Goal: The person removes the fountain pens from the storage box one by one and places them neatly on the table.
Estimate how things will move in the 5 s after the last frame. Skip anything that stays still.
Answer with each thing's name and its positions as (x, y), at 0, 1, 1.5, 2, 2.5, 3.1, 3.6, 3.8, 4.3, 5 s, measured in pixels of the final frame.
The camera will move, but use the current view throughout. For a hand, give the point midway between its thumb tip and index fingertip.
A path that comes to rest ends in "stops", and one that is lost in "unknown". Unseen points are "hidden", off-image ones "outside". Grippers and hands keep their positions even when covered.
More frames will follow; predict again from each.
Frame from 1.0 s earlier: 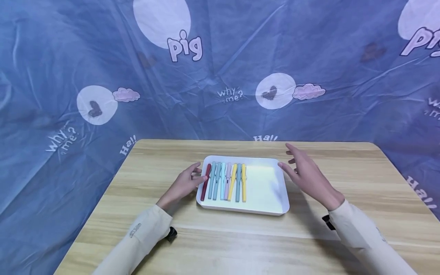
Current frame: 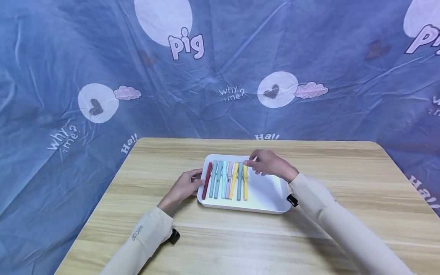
yellow fountain pen: (245, 181) (245, 181) (247, 180) (248, 177) (246, 171) (248, 164) (269, 158) (279, 158) (293, 166) (295, 178)
right hand: (252, 164) (249, 181) (250, 181) (250, 179) (250, 173) (251, 165) (272, 157) (283, 157) (296, 166) (298, 180)

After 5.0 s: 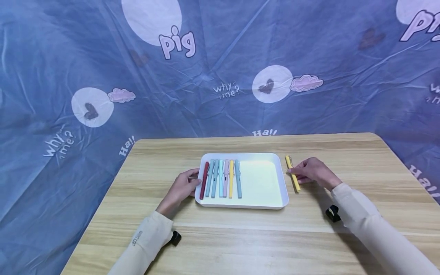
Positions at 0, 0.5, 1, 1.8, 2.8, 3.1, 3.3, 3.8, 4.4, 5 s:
right hand: (296, 175) (296, 175) (296, 175) (301, 170) (286, 143) (277, 143) (270, 145) (249, 148) (243, 166) (242, 177)

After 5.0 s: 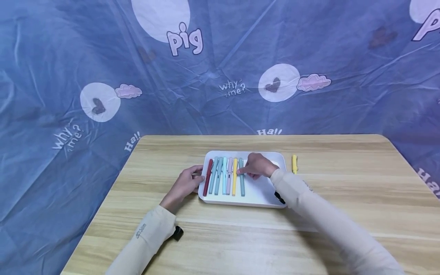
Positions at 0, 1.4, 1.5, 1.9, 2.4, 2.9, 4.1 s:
gray-green fountain pen: (242, 177) (247, 176) (247, 176) (246, 175) (248, 165) (262, 157) (301, 167)
right hand: (246, 176) (248, 173) (248, 173) (248, 173) (251, 163) (264, 154) (304, 164)

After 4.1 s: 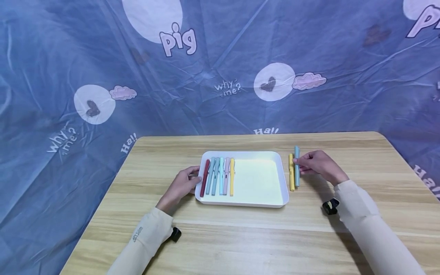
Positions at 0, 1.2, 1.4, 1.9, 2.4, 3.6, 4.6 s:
right hand: (300, 164) (302, 171) (302, 171) (305, 165) (306, 151) (255, 145) (236, 166)

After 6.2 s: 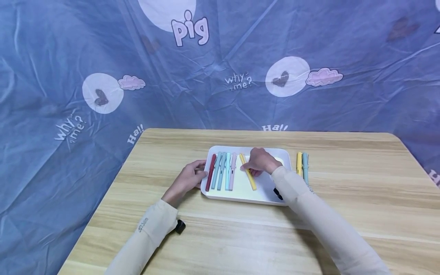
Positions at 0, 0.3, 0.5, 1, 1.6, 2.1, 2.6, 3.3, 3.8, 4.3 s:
yellow fountain pen: (248, 172) (247, 172) (247, 172) (247, 168) (250, 160) (265, 152) (282, 151) (301, 157) (312, 162) (314, 170)
right hand: (250, 171) (250, 171) (250, 171) (250, 167) (252, 157) (268, 149) (286, 148) (305, 154) (317, 161) (320, 168)

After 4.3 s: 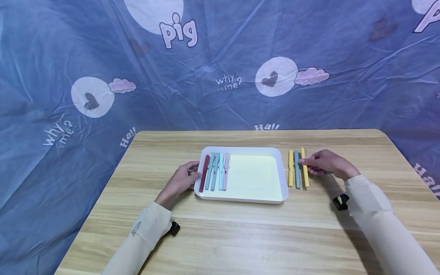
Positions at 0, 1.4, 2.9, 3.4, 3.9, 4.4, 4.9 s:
right hand: (310, 166) (308, 169) (317, 151) (308, 138) (290, 131) (270, 135) (250, 145)

